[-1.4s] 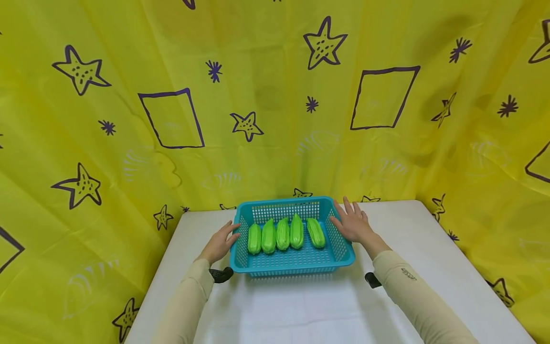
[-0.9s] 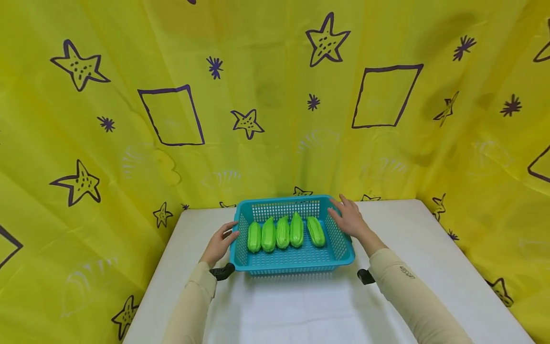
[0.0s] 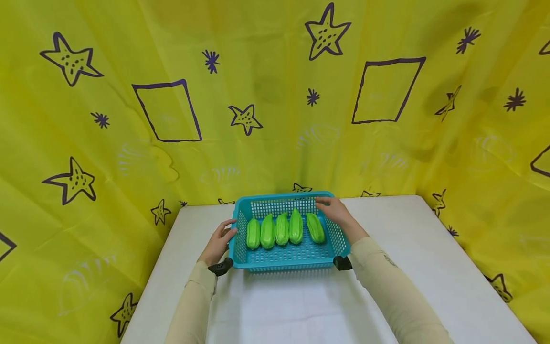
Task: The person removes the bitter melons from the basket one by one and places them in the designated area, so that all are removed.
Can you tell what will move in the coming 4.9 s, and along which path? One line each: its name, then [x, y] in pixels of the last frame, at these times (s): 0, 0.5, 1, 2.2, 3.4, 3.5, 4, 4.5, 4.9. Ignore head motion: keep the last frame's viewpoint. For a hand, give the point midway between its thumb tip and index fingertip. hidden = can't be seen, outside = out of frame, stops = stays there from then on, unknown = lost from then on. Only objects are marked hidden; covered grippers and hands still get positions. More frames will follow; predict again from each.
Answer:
right hand: [320, 201] [319, 203] [316, 209] [313, 223] [310, 224] [310, 223] [311, 220] [309, 213] [308, 212]

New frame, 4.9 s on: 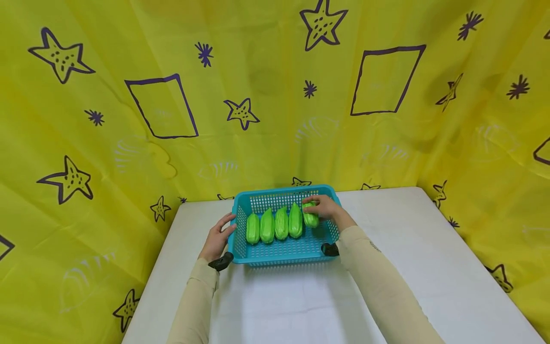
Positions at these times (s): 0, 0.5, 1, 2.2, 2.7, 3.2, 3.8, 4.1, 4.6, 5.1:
green toy bitter melon: [310, 214] [312, 212] [314, 206] [347, 198] [357, 209] [357, 224] stops
right hand: [307, 207] [309, 204] [313, 198] [349, 191] [357, 203] [355, 218] stops

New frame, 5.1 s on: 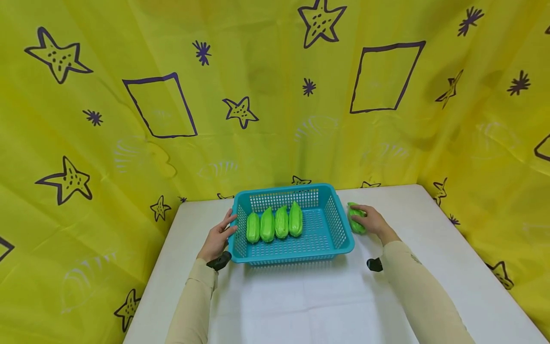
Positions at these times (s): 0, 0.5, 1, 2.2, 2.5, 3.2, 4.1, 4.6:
right hand: [356, 212] [360, 198] [349, 181] [312, 192] [308, 192] [305, 196] [298, 213] [297, 216]

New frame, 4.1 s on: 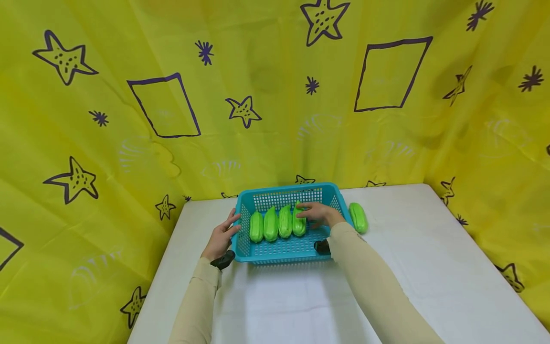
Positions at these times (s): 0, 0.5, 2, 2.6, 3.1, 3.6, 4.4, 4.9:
green toy bitter melon: [299, 221] [302, 221] [316, 219] [314, 211] [320, 198] [324, 197] [333, 202] [336, 205]
right hand: [301, 212] [301, 215] [313, 213] [312, 205] [318, 193] [323, 191] [331, 195] [335, 198]

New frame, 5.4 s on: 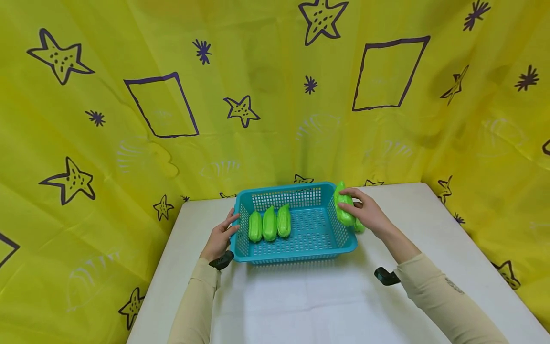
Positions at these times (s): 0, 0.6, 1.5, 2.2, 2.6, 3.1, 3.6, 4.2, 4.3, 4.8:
green toy bitter melon: [344, 205] [369, 205] [382, 213] [374, 218] stops
right hand: [344, 199] [370, 198] [381, 205] [374, 210] [373, 210] [373, 209] [373, 209] [373, 200] [373, 199] [371, 190]

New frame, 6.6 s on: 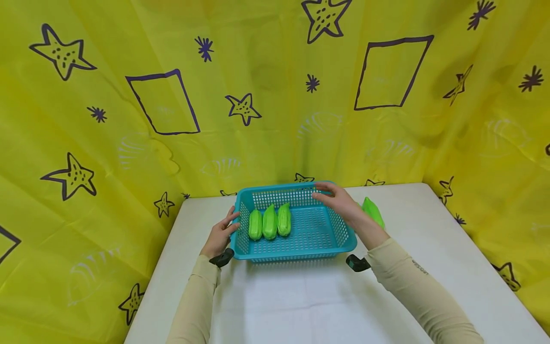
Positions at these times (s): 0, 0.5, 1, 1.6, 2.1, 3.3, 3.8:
green toy bitter melon: [284, 220] [284, 220] [284, 220] [284, 220] [283, 221] [293, 222] [299, 222]
right hand: [319, 189] [305, 188] [288, 196] [284, 209] [282, 213] [292, 214] [296, 215]

